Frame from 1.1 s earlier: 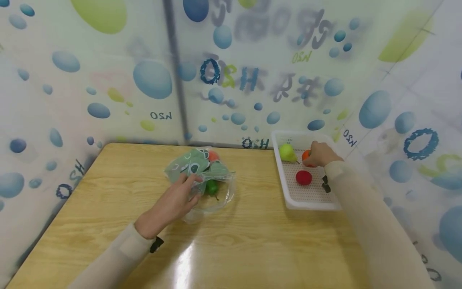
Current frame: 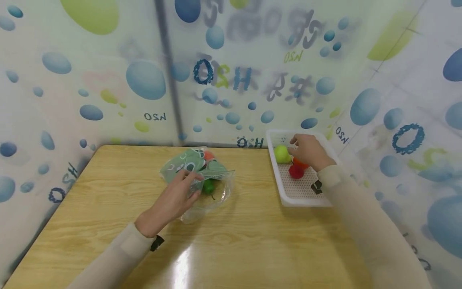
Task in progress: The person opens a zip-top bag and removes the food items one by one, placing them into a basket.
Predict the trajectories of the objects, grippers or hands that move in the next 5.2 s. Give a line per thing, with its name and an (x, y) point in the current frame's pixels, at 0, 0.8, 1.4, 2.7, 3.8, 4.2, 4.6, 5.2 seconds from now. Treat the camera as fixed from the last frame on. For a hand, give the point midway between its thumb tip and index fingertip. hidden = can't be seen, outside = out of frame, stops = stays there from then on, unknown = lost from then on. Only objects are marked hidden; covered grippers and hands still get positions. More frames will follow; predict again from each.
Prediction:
left hand: (197, 186) (195, 182) (196, 179) (192, 178) (194, 180) (198, 184) stops
right hand: (287, 148) (264, 156) (234, 173) (203, 193) (200, 190) (203, 190) (205, 194) (208, 197)

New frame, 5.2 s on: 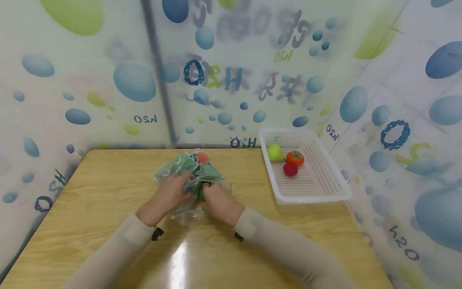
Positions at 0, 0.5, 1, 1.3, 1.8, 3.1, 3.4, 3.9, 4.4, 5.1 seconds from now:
long green pepper: (202, 190) (203, 192) (205, 193) (206, 193) (209, 191) (223, 177) (234, 172) (254, 162) (271, 155) (283, 158)
right hand: (202, 198) (204, 201) (206, 198) (206, 196) (206, 191) (227, 179) (237, 173) (259, 163) (275, 155) (288, 161)

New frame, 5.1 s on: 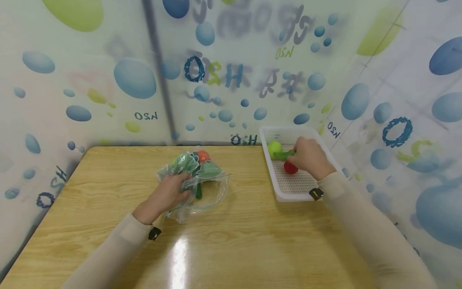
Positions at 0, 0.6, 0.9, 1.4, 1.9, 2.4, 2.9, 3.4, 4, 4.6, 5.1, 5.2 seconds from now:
long green pepper: (284, 156) (277, 164) (277, 168) (278, 175) stops
dark green avocado: hidden hidden hidden hidden hidden hidden hidden (195, 191) (191, 194) (196, 199) (200, 198) (201, 197)
right hand: (289, 159) (281, 166) (278, 174) (272, 160) (248, 168) (210, 194) (201, 196) (198, 192) (189, 194) (194, 200) stops

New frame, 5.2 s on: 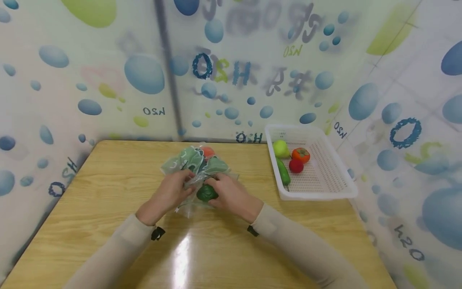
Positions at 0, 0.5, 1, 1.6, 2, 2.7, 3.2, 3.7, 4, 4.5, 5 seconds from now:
dark green avocado: (206, 192) (213, 185) (224, 174) (262, 154) (288, 148) (310, 161) (313, 170) stops
left hand: (192, 184) (191, 182) (191, 180) (191, 180) (190, 181) (193, 181) (194, 181) (198, 179) (202, 176) (202, 172) (202, 172)
right hand: (202, 194) (210, 186) (221, 176) (257, 154) (285, 149) (308, 165) (305, 159) (279, 154) (254, 159) (211, 190) (205, 188)

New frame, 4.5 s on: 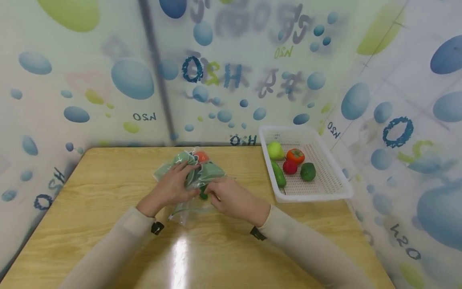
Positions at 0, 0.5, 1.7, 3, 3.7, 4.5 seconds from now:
dark green cucumber: (204, 193) (203, 193) (205, 192) (208, 190) (226, 180) (282, 161)
left hand: (195, 177) (196, 177) (196, 179) (192, 177) (191, 177) (183, 177)
right hand: (204, 195) (199, 193) (201, 195) (209, 192) (231, 179) (288, 159)

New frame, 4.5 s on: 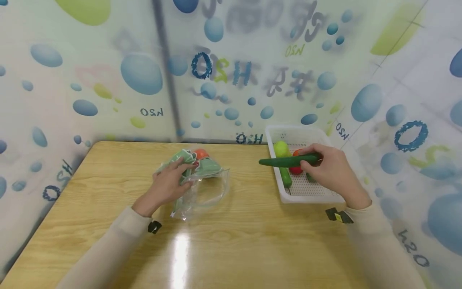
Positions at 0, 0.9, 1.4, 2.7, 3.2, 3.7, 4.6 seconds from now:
dark green cucumber: (290, 161) (307, 185) (305, 189) stops
right hand: (296, 160) (313, 179) (314, 182) (250, 177) (204, 190) (207, 187) (201, 183)

